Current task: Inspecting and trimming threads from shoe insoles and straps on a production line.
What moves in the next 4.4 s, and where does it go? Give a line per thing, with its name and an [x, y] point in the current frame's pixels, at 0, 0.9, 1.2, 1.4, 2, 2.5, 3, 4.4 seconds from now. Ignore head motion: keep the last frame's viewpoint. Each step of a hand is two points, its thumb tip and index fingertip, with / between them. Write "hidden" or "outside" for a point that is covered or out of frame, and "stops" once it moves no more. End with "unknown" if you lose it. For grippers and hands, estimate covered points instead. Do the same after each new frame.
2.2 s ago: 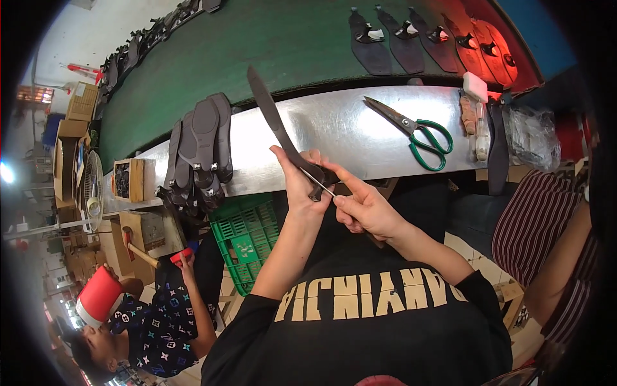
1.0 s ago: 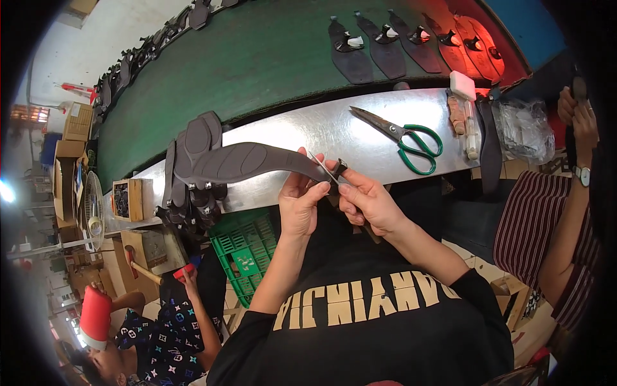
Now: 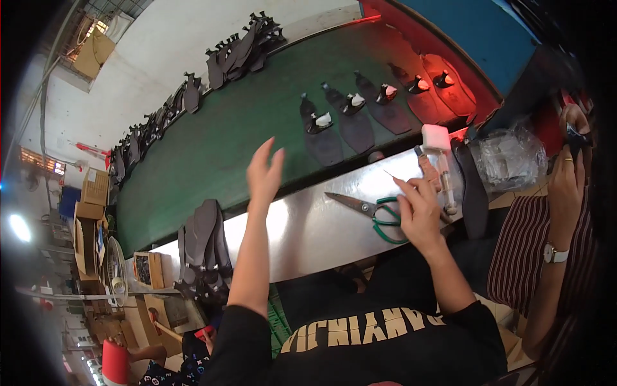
black shoe sole: [321, 137] [367, 231] [356, 239] [340, 269] [342, 270] [344, 272] stops
black shoe heel: [319, 122] [347, 235] [302, 268] [296, 277] [299, 277] [302, 281] [312, 277] [305, 284]
left hand: [281, 152]/[272, 140] [337, 245]/[338, 229] [293, 272]/[292, 254] [292, 278]/[290, 257] [296, 280]/[294, 259] [302, 284]/[299, 267] [306, 282]/[310, 261] [301, 273]/[314, 267]
right hand: [404, 198]/[399, 180] [384, 219]/[363, 184] [339, 278]/[343, 249] [331, 295]/[318, 266] [330, 291]/[320, 271] [328, 291]/[317, 272] [328, 287]/[319, 266] [325, 285]/[332, 280]

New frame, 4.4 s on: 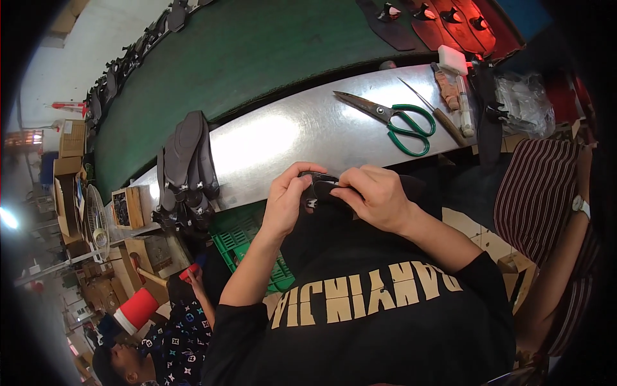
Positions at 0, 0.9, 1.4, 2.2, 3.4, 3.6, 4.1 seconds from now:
black shoe sole: [352, 188] [291, 124] [303, 133] [293, 142] [258, 115] [188, 122] [166, 171]
black shoe heel: [314, 190] [257, 179] [283, 185] [258, 191] [283, 183] [195, 183] [161, 216]
awl with wooden handle: [434, 111] [434, 111] [372, 155] [302, 199] [311, 218] [394, 123] [433, 107]
left hand: [307, 178]/[322, 172] [249, 170]/[250, 153] [271, 159]/[282, 157] [219, 184]/[256, 172] [249, 152]/[269, 164] [163, 167]/[176, 165] [153, 212]/[155, 202]
right hand: [338, 192]/[349, 185] [427, 89]/[427, 83] [368, 158]/[349, 141] [299, 199]/[288, 175] [310, 221]/[314, 220] [391, 122]/[387, 116] [381, 17]/[396, 5]

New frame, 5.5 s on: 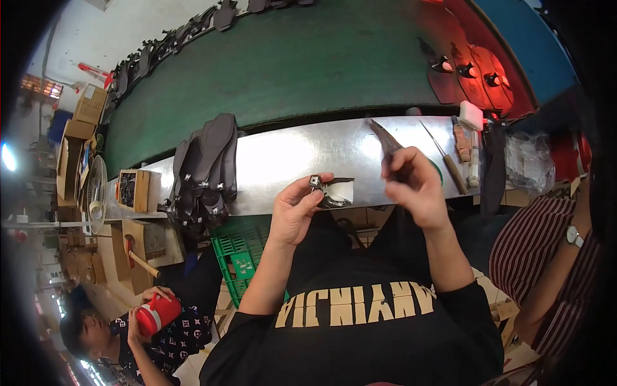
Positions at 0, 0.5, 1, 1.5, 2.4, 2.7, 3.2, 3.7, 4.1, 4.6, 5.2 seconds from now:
black shoe sole: [397, 162] [361, 205] [360, 208] [360, 206] [368, 209] [366, 207] [370, 214] [364, 212] [364, 213] [367, 215] [372, 218]
black shoe heel: [334, 191] [325, 201] [325, 202] [323, 200] [322, 200] [320, 199] [314, 191] [323, 203] [324, 206] [327, 209] [331, 208]
left hand: [318, 195]/[323, 176] [320, 203]/[321, 182] [320, 206]/[322, 185] [323, 203]/[325, 182] [328, 206]/[330, 184] [327, 206]/[328, 184] [319, 196]/[316, 176] [327, 209]/[329, 188] [328, 212]/[328, 191] [331, 215]/[335, 193] [331, 217]/[347, 193]
right hand: [386, 192]/[393, 168] [366, 220]/[361, 192] [366, 222]/[360, 193] [366, 219]/[360, 191] [376, 222]/[372, 193] [375, 223]/[373, 194] [378, 226]/[378, 198] [376, 228]/[370, 201] stops

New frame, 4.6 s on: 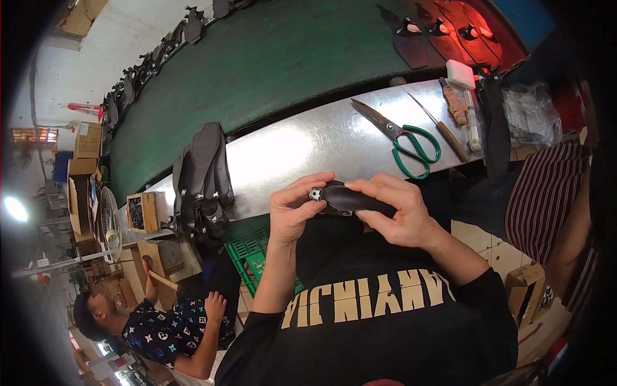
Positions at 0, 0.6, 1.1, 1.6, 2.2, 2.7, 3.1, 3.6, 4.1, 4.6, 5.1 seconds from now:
black shoe sole: [359, 201] [365, 203] [371, 194] [376, 198] [370, 196] [380, 201] [382, 200] [349, 140] [322, 139] [338, 139] [350, 164]
black shoe heel: [327, 198] [336, 195] [337, 188] [339, 185] [334, 185] [340, 207] [339, 211] [299, 188] [300, 188] [316, 199] [302, 206]
awl with wooden handle: [439, 125] [439, 125] [439, 125] [439, 125] [439, 125] [439, 125] [439, 125] [429, 139] [418, 154] [356, 186] [357, 199]
left hand: [322, 206]/[322, 183] [323, 208]/[333, 181] [321, 196]/[336, 167] [328, 194]/[337, 164] [333, 192]/[337, 165] [339, 202]/[350, 185] [342, 201]/[345, 194] [285, 168]/[295, 165] [293, 173]/[301, 164] [306, 171]/[320, 173] [261, 187]/[307, 191]
right hand: [365, 213]/[354, 185] [367, 212]/[358, 186] [359, 198]/[354, 180] [363, 201]/[356, 192] [355, 209]/[357, 199] [367, 202]/[367, 189] [363, 203]/[368, 188] [405, 108]/[403, 94] [401, 137]/[394, 125] [351, 186]/[338, 169] [353, 187]/[353, 208]

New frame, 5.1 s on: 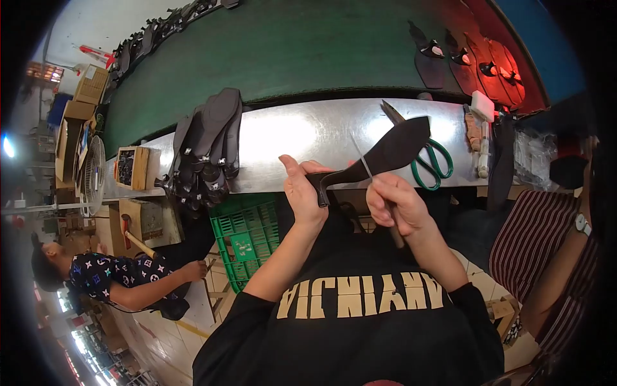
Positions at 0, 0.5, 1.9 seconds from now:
black shoe sole: [376, 159] [372, 168] [273, 139]
black shoe heel: [319, 189] [304, 188] [327, 199]
awl with wooden handle: [379, 193] [351, 212] [348, 215]
left hand: [282, 160]/[325, 176] [245, 173]/[311, 178] [291, 151]/[310, 183]
right hand: [377, 181]/[373, 202] [349, 215]/[344, 209] [341, 212]/[332, 177]

